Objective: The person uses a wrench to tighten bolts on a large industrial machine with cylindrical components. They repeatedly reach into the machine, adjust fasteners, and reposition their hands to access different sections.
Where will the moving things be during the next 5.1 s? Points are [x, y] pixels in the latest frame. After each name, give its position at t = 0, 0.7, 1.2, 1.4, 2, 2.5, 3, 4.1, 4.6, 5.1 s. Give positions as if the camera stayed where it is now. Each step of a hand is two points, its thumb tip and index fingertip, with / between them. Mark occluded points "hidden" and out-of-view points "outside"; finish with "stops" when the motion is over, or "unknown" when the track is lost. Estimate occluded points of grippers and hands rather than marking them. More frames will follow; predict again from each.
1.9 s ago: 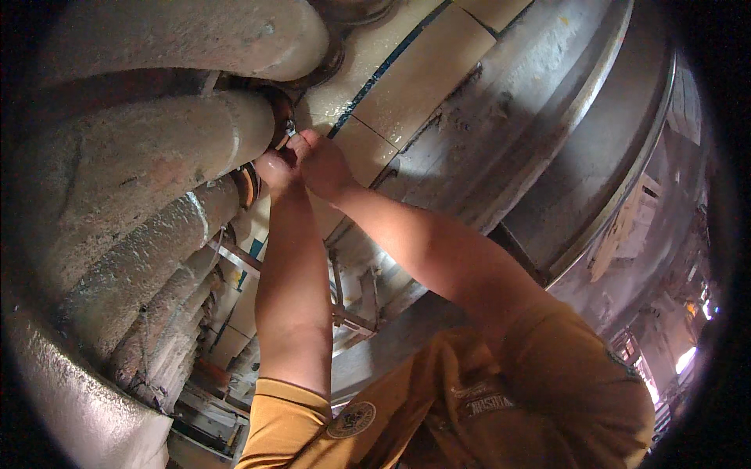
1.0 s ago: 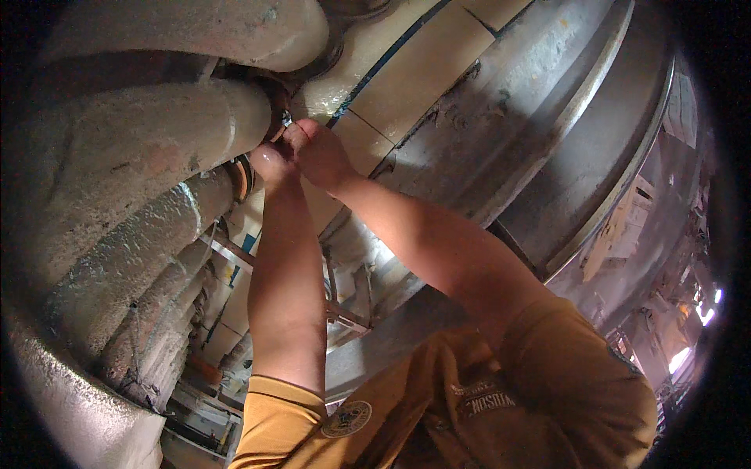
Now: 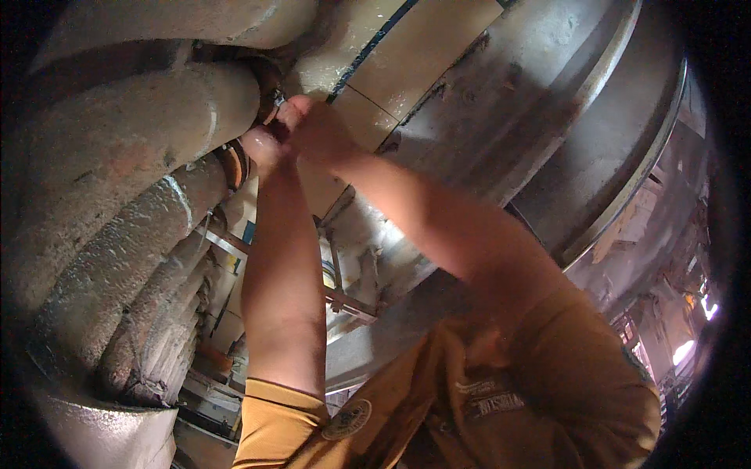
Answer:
small silver wrench: [279, 100] [272, 106] [281, 96] [297, 105] [280, 97] [282, 94] [287, 99] [281, 93] [277, 107] [279, 95]
left hand: [246, 104]/[260, 90] [238, 109]/[250, 94] [244, 108]/[261, 98] [242, 110]/[261, 98] [244, 103]/[256, 86] [255, 106]/[271, 98] [249, 104]/[265, 96] [258, 105]/[266, 100] [246, 108]/[257, 97] [262, 108]/[270, 104]
right hand: [282, 113]/[283, 117] [278, 121]/[281, 122] [293, 97]/[299, 98] [309, 110]/[309, 118] [284, 104]/[289, 112] [297, 101]/[298, 101] [294, 117]/[287, 121] [294, 92]/[301, 94] [289, 115]/[287, 122] [296, 95]/[293, 98]

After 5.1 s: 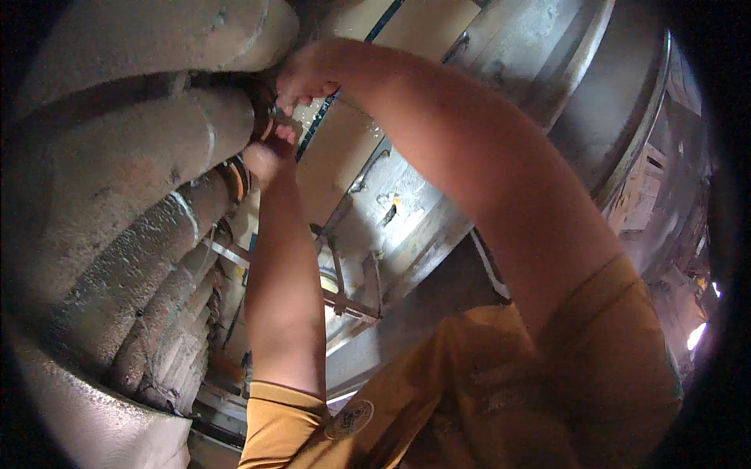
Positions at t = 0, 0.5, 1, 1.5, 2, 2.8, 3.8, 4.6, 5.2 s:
small silver wrench: [276, 109] [276, 119] [276, 105] [276, 112] [267, 116] [332, 123] [277, 126] [280, 108] [279, 114]
left hand: [261, 122]/[269, 118] [242, 120]/[252, 104] [253, 123]/[266, 115] [246, 118]/[255, 105] [256, 120]/[269, 116] [254, 257]/[247, 255] [232, 219]/[233, 224] [234, 227]/[233, 233] [233, 230]/[232, 238]
right hand: [292, 109]/[290, 111] [287, 128]/[288, 131] [292, 112]/[292, 115] [284, 123]/[287, 127] [284, 113]/[285, 115] [334, 129]/[334, 134] [273, 111]/[277, 115] [275, 108]/[302, 107] [274, 118]/[283, 132]

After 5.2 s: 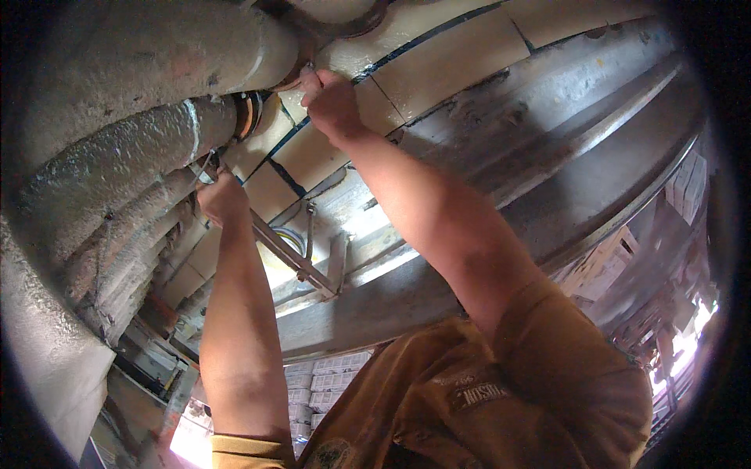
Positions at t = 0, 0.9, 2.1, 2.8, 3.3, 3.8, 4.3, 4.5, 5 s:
small silver wrench: [311, 69] [314, 60] [311, 65] [319, 58] [325, 54] [311, 58] [308, 56] stops
right hand: [306, 71]/[307, 88] [307, 62]/[311, 75] [307, 74]/[300, 85] [307, 59]/[325, 66] [311, 64]/[326, 60] [310, 64]/[313, 53] [307, 65]/[315, 55] [307, 68]/[316, 60] [313, 68]/[316, 63]

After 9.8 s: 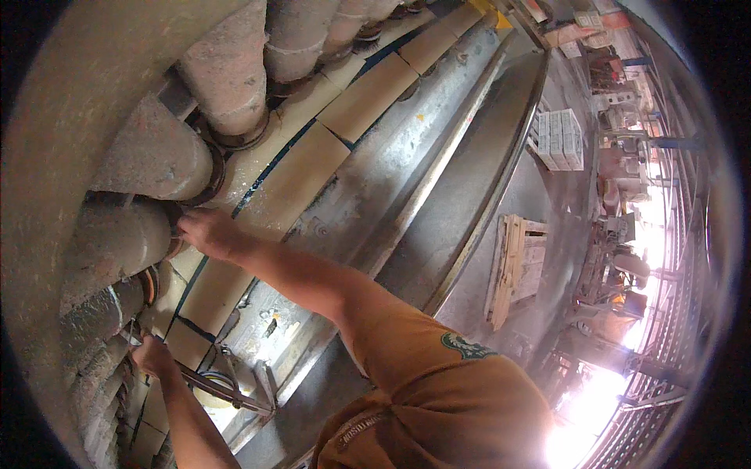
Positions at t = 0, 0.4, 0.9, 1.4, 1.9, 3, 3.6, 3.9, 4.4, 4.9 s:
right hand: [184, 237]/[187, 229] [187, 235]/[186, 228] [197, 252]/[194, 254] [185, 239]/[187, 258] [182, 237]/[184, 254] [182, 234]/[190, 250] [188, 244]/[195, 253] [182, 236]/[186, 248] [182, 233]/[202, 242] [179, 236]/[183, 251]

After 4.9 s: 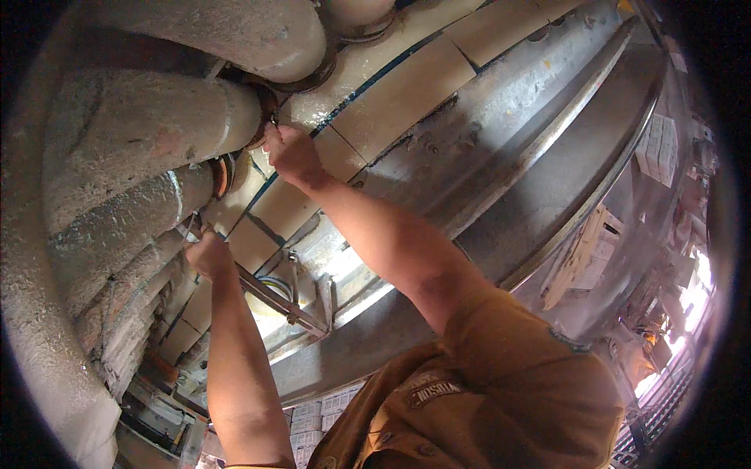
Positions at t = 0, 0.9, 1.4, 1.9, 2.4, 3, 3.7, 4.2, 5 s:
right hand: [268, 125]/[269, 143] [273, 125]/[295, 129] [272, 123]/[281, 111] [274, 119]/[281, 111] [274, 122]/[279, 113] [278, 122]/[280, 113] [275, 122]/[280, 109] stops

